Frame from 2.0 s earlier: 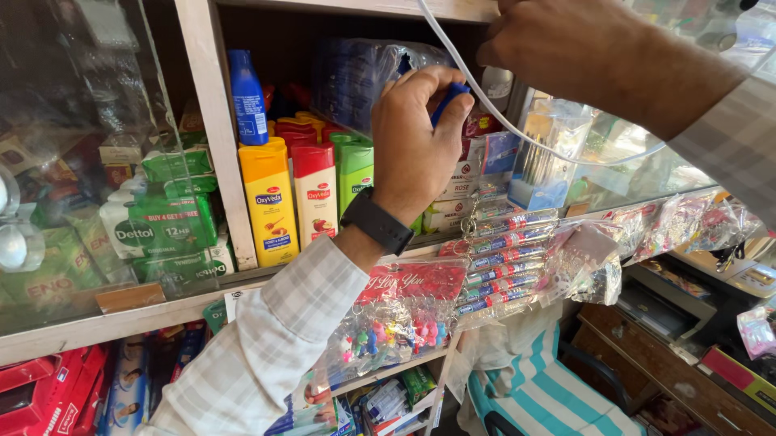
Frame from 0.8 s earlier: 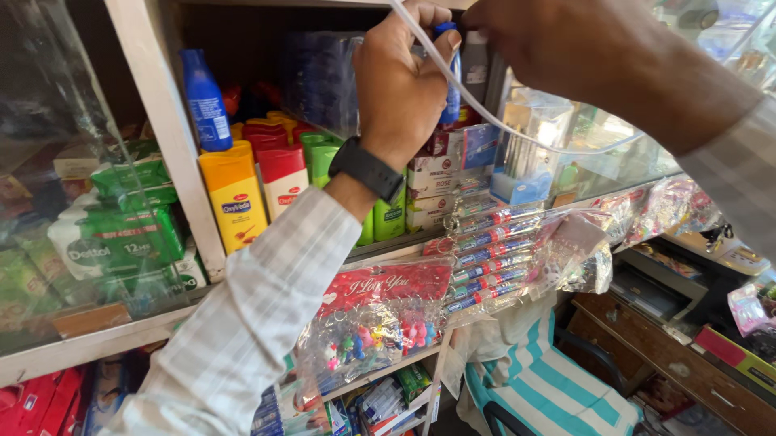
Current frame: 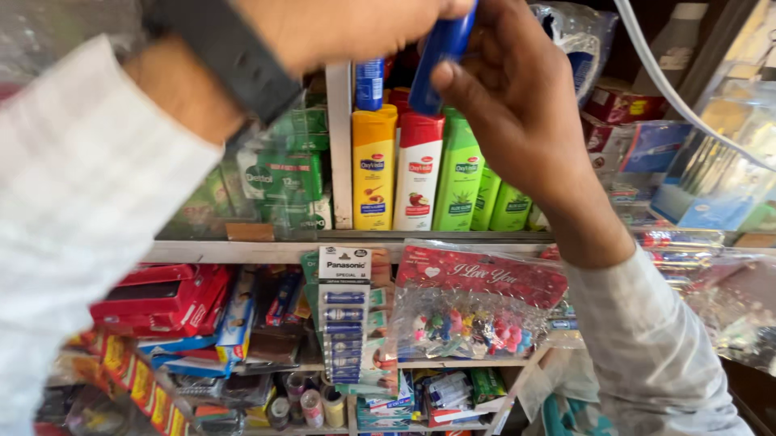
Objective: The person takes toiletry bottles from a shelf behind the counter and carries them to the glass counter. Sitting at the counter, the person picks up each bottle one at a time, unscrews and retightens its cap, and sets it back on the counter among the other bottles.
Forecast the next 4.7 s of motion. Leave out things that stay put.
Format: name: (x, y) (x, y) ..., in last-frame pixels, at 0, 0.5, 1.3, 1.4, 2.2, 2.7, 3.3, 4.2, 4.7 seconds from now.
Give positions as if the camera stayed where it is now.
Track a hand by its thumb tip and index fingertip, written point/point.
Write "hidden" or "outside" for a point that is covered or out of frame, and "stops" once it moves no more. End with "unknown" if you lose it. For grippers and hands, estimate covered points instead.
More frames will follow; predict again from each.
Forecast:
small blue bottle: (441, 58) (436, 31) (398, 13) (391, 7) outside (569, 271) (714, 389) (567, 293) (217, 293)
small blue bottle: (370, 80) (370, 80) (363, 69) (361, 67) (397, 56) (602, 313) (607, 319) (612, 328) (286, 349)
left hand: (462, 6)/(449, 8) (407, 37)/(403, 31) (345, 10)/outside (335, 3)/outside outside (403, 96)/(370, 104) (520, 80)/(455, 108) (534, 258)/(490, 169) (215, 337)/(265, 276)
right hand: (439, 69)/(448, 13) (435, 42)/(446, 2) (361, 52)/(367, 23) (355, 50)/(361, 25) (336, 11)/(344, 0) (582, 272)/(582, 242) (708, 362)/(677, 375) (560, 309)/(597, 259) (219, 328)/(218, 267)

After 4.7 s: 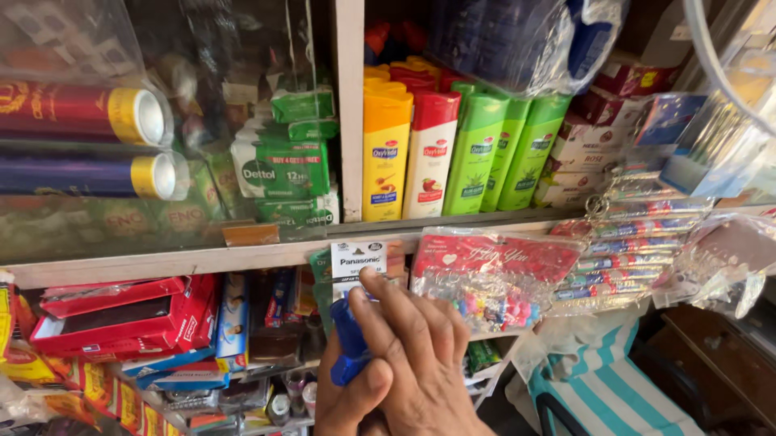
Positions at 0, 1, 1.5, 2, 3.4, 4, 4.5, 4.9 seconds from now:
small blue bottle: (348, 327) (439, 338) (397, 371) (409, 370) outside outside outside outside
small blue bottle: (349, 366) (422, 373) (378, 409) (386, 403) outside hidden hidden hidden
left hand: (370, 381)/(373, 298) (479, 342)/(453, 321) (435, 374)/(415, 363) (446, 379)/(425, 361) outside outside outside outside
right hand: (360, 368)/(363, 300) (563, 142)/(555, 108) (454, 112)/(450, 87) (457, 117)/(451, 81) outside outside outside outside

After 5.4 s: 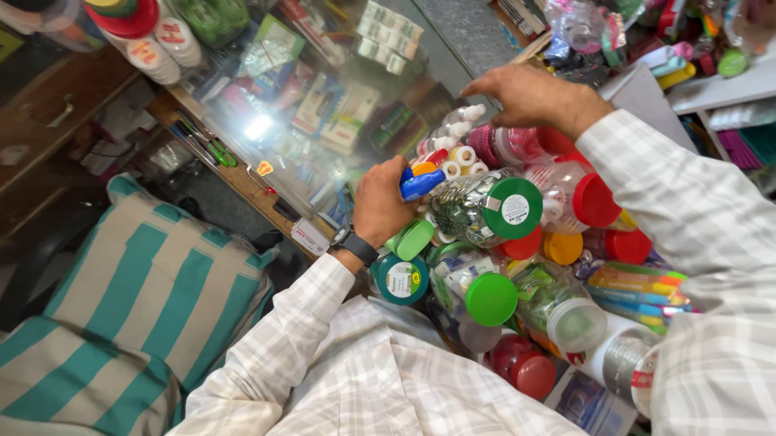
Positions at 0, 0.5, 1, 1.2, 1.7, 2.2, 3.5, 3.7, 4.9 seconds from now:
small blue bottle: (421, 185) (446, 186) (446, 182) (444, 182) (444, 181) (354, 189) (397, 208) (407, 206) (422, 206)
yellow lotion bottle: (423, 171) (423, 171) (423, 171) (423, 171) (423, 171) (423, 171) (501, 70) (529, 106) (504, 126)
small clear bottle with white cap: (467, 115) (482, 127) (483, 135) (483, 131) (477, 136) (471, 140) stops
left hand: (420, 193)/(409, 170) (458, 202)/(433, 180) (459, 200)/(435, 180) (459, 200)/(433, 181) (458, 198)/(435, 178) (386, 196)/(366, 188) (420, 217)/(407, 206) (427, 222)/(407, 213) (411, 222)/(404, 218)
right hand: (488, 126)/(455, 91) (512, 141)/(474, 118) (501, 146)/(476, 132) (497, 133)/(493, 124) (471, 130)/(472, 127) (426, 96)/(439, 119) (525, 77)/(510, 48) (549, 108)/(526, 89) (513, 137)/(508, 113)

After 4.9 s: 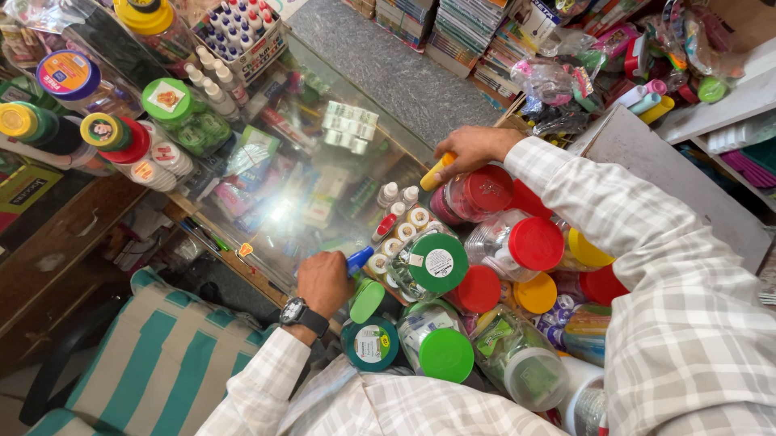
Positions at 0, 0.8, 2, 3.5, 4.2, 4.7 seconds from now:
small blue bottle: (358, 259) (337, 252) (326, 255) (316, 256) (324, 257) (328, 260)
yellow lotion bottle: (438, 172) (455, 153) (455, 153) (455, 153) (442, 160) (433, 165)
green lotion bottle: (365, 299) (365, 299) (365, 299) (397, 133) (401, 168) (413, 157)
left hand: (348, 277)/(340, 274) (324, 268)/(319, 266) (329, 267)/(317, 262) (336, 271)/(320, 265) (341, 273)/(321, 267) (345, 276)/(326, 268)
right hand: (440, 181)/(438, 159) (386, 223)/(364, 204) (388, 231)/(377, 222) (423, 129)/(413, 112) (424, 163)/(418, 154) (452, 167)/(434, 138)

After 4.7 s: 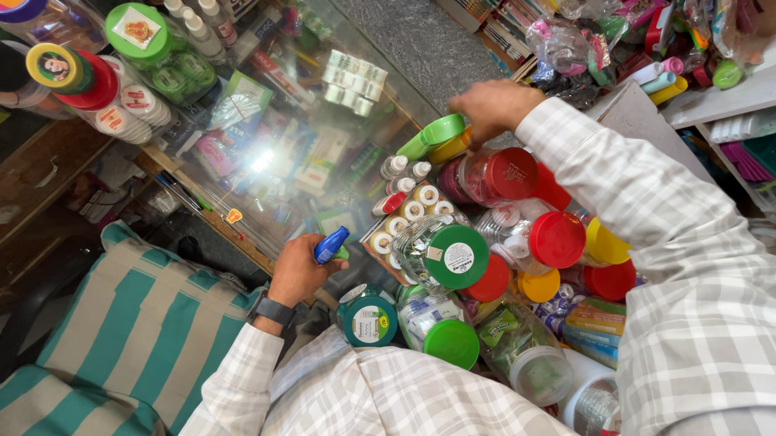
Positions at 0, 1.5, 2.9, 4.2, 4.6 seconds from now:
small blue bottle: (330, 246) (333, 247) (326, 242) (332, 241) (310, 270)
yellow lotion bottle: (451, 147) (443, 148) (467, 136) stops
left hand: (348, 266)/(328, 254) (349, 266)/(330, 255) (345, 259)/(323, 250) (335, 259)/(324, 250) (331, 286)/(332, 277)
right hand: (475, 153)/(457, 116) (447, 144)/(426, 124) (474, 154)/(463, 91) (337, 359)/(355, 297) (341, 345)/(339, 288)

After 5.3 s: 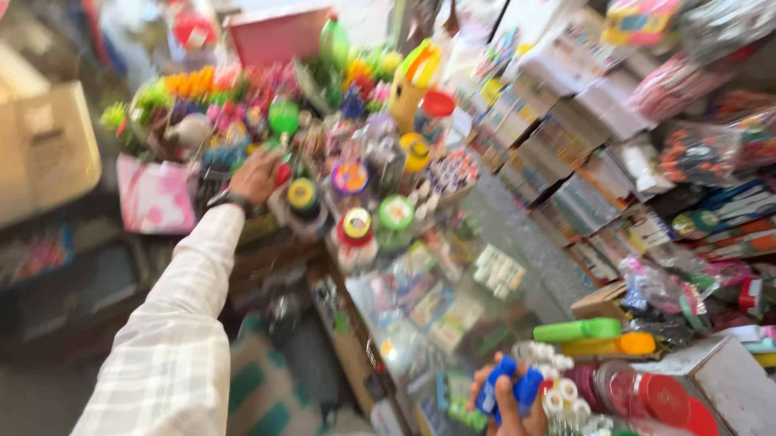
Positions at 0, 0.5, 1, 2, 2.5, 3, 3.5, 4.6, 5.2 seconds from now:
small blue bottle: (495, 385) (492, 347) (496, 368) (476, 400) outside (715, 380) (601, 323) (589, 330) (587, 328)
small blue bottle: (525, 391) (516, 356) (514, 382) (543, 431) outside (723, 393) (609, 313) (591, 320) (588, 319)
white lotion bottle with red cap: (279, 188) (282, 199) (282, 155) (467, 367) (535, 300) (547, 320) (543, 306) (556, 318) (562, 314)
left hand: (286, 168)/(291, 151) (298, 167)/(298, 158) (274, 135)/(271, 130) (482, 384)/(513, 343) (544, 297)/(551, 276) (559, 322)/(559, 305) (554, 321)/(573, 288) (566, 323)/(565, 304) (579, 316)/(573, 288)
right hand: (502, 383)/(503, 360) (488, 345)/(480, 327) (484, 354)/(488, 336) (504, 367)/(475, 351) outside/(541, 414) (684, 373)/(709, 364) (615, 330)/(611, 306) (604, 343)/(600, 324) (603, 333)/(598, 320)

